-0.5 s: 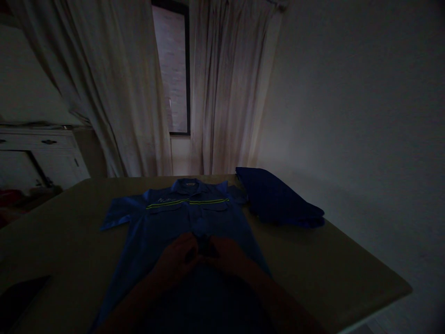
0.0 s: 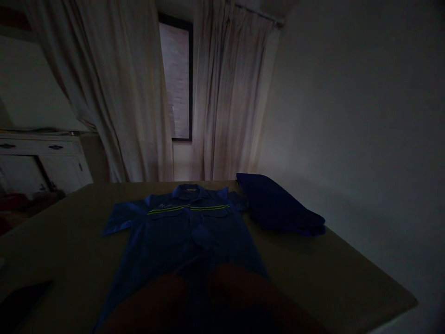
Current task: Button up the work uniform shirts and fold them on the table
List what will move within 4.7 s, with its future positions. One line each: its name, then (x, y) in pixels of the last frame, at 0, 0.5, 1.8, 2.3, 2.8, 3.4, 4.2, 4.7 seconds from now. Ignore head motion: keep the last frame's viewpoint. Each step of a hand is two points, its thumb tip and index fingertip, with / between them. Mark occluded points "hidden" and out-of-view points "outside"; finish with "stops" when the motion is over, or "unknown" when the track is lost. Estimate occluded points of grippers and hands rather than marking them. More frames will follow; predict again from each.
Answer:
right hand: (215, 307)/(212, 301) (215, 305)/(219, 305) (196, 275)/(205, 264) (215, 251)/(219, 260) (216, 241)/(214, 237) (206, 267)/(204, 249) (208, 260)/(207, 258) (206, 261)/(205, 258)

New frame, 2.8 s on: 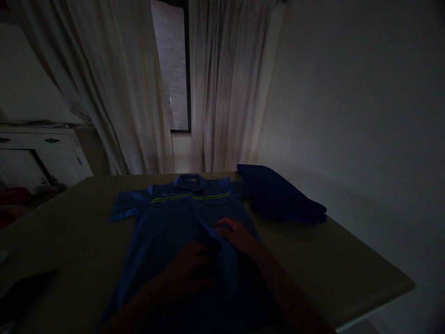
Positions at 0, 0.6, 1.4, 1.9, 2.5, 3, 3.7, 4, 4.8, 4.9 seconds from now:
left hand: (212, 283)/(216, 266) (202, 253)/(205, 251) (200, 249)/(203, 252) (200, 250)/(203, 253) (195, 246)/(200, 249) (196, 245)/(202, 246) (193, 248)/(202, 244) (192, 249)/(203, 242) (193, 249)/(204, 245) (193, 249)/(203, 248)
right hand: (217, 230)/(215, 226) (207, 255)/(205, 238) (209, 248)/(208, 247) (208, 250)/(207, 247) (206, 238)/(203, 245) (207, 242)/(205, 242) (206, 244)/(203, 241) (204, 245)/(203, 242) (206, 249)/(203, 244) (206, 250)/(202, 245)

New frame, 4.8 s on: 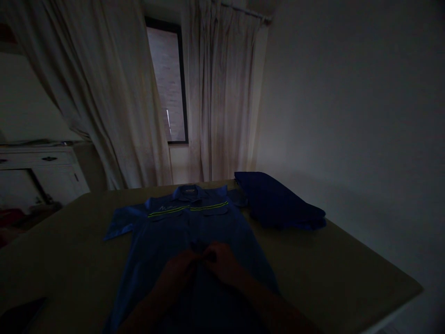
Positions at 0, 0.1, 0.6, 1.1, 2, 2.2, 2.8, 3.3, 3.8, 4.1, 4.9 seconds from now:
left hand: (191, 264)/(203, 259) (192, 264)/(202, 263) (197, 263)/(199, 265) (197, 263)/(197, 268) (199, 255)/(199, 262) (199, 255)/(199, 263) (196, 262)/(196, 262) (199, 262)/(192, 265) (199, 265)/(193, 267) (196, 268)/(192, 281) (185, 253)/(192, 249)
right hand: (205, 263)/(202, 258) (205, 264)/(201, 259) (202, 264)/(200, 261) (203, 265)/(201, 262) (201, 254)/(199, 254) (202, 254)/(198, 254) (203, 255)/(201, 256) (201, 254)/(200, 256) (200, 258)/(199, 260) (198, 263)/(199, 258) (197, 261)/(195, 255)

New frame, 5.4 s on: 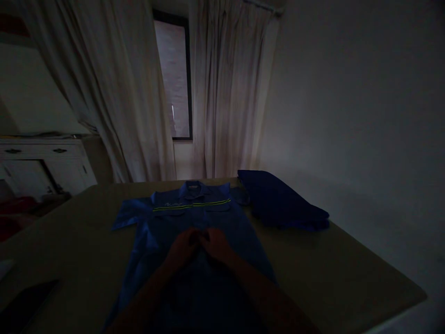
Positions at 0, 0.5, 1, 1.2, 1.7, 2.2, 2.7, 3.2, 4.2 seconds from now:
left hand: (198, 241)/(202, 233) (195, 238)/(197, 239) stops

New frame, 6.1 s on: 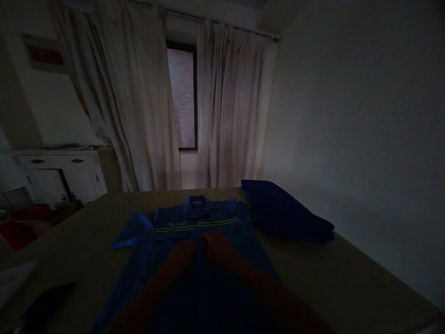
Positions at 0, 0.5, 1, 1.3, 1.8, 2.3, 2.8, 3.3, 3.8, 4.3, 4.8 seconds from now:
left hand: (197, 248)/(196, 246) (197, 245)/(202, 241) (200, 246)/(202, 244) (200, 245)/(203, 247) (197, 243)/(201, 246) (200, 242)/(200, 240) (200, 247)/(203, 242) (201, 245)/(202, 246) (202, 243)/(202, 245) (184, 227)/(186, 224) (174, 210)/(172, 208)
right hand: (203, 246)/(202, 245) (203, 244)/(203, 242) (206, 247)/(205, 244) (206, 245)/(205, 245) (209, 242)/(203, 240) (205, 244)/(202, 242) (205, 242)/(204, 242) (204, 242)/(203, 242) (206, 246)/(203, 241) (218, 219)/(218, 218) (228, 209)/(227, 203)

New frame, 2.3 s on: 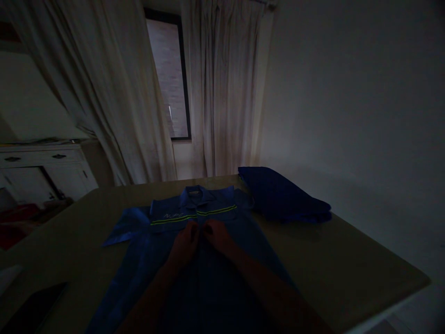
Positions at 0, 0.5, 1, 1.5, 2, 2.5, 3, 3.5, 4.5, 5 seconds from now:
blue work shirt with yellow stripes: (198, 252) (199, 252) (198, 253) (199, 252) (197, 243) (197, 241) (196, 238) (194, 244) (191, 254) (192, 250)
left hand: (198, 231)/(198, 229) (198, 235)/(201, 231) (199, 233)/(200, 234) (200, 232)/(200, 234) (181, 217)/(183, 214) (170, 201)/(167, 199) (154, 203)/(158, 200) (133, 218)/(137, 217) (123, 212)/(117, 223) unknown
right hand: (203, 233)/(201, 230) (204, 230)/(202, 230) (203, 230)/(201, 231) (204, 234)/(201, 229) (216, 207)/(216, 206) (226, 197)/(224, 191) (232, 195)/(232, 193) (224, 199)/(219, 198) (179, 230)/(175, 220) (179, 230)/(176, 219)

